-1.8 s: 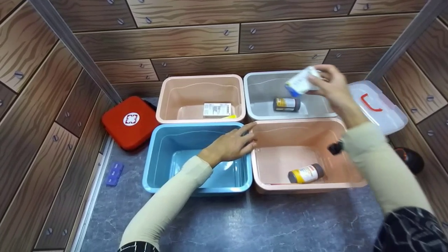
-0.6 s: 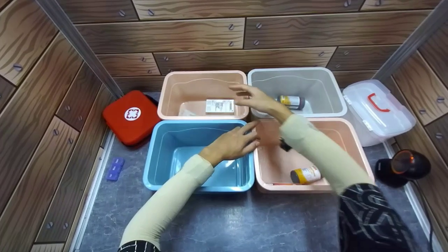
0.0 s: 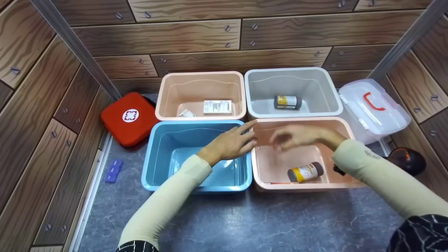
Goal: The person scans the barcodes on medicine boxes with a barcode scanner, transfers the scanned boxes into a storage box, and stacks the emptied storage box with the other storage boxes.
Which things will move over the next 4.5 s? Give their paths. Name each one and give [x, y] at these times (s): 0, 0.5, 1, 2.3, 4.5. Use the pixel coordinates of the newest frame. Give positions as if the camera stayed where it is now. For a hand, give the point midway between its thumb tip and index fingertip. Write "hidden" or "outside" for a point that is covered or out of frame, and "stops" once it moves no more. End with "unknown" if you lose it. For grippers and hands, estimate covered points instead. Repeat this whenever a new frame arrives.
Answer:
red and white medicine box: [281, 183] [282, 182] [274, 175] [305, 118] [371, 144]
right hand: [278, 150] [292, 185] [288, 176] [314, 122] [386, 145]

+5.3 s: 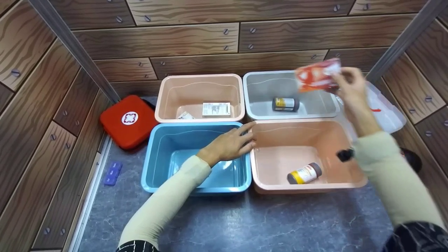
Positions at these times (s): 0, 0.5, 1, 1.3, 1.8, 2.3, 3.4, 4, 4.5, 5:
red and white medicine box: [318, 76] [238, 84] [207, 104] hidden hidden hidden hidden hidden hidden hidden
dark medicine bottle with yellow and white label: [305, 174] [305, 174] [305, 174] [305, 174] [305, 174] [304, 173] [286, 136] [298, 121] [333, 114] [360, 124]
right hand: [337, 78] [257, 85] [220, 105] [219, 102] [276, 124] [306, 175] [290, 140] [310, 123] [348, 123] [369, 130]

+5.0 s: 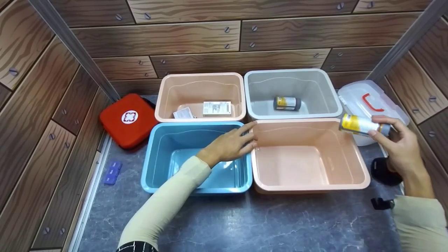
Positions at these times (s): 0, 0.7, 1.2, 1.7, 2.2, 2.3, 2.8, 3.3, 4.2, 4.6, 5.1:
dark medicine bottle with yellow and white label: [365, 126] [381, 151] [376, 165] [377, 168] [388, 141] [388, 131] [345, 92] [298, 85] [270, 102] [264, 104] [264, 104]
right hand: [372, 131] [392, 155] [390, 171] [389, 173] [399, 146] [400, 137] [358, 94] [309, 84] [280, 102] [290, 92] [326, 99]

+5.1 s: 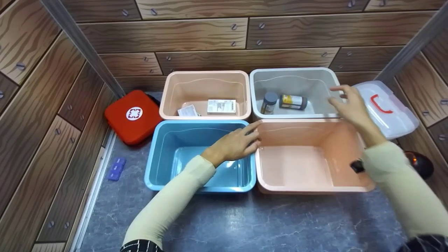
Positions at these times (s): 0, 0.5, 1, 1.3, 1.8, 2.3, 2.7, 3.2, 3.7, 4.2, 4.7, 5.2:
pink plastic storage box: [313, 155] [313, 155] [313, 155] [313, 155] [313, 155] [324, 144] [334, 131] [306, 123] [239, 126] [200, 131] [194, 140] hidden
left hand: [264, 145] [266, 144] [267, 142] [266, 130] [266, 127] [269, 115] [268, 99] [241, 88] [190, 89] [153, 98] [152, 111] unknown
right hand: [333, 99] [370, 135] [373, 164] [375, 169] [374, 171] [398, 159] [418, 147] [391, 140] [320, 139] [279, 141] [264, 150] unknown

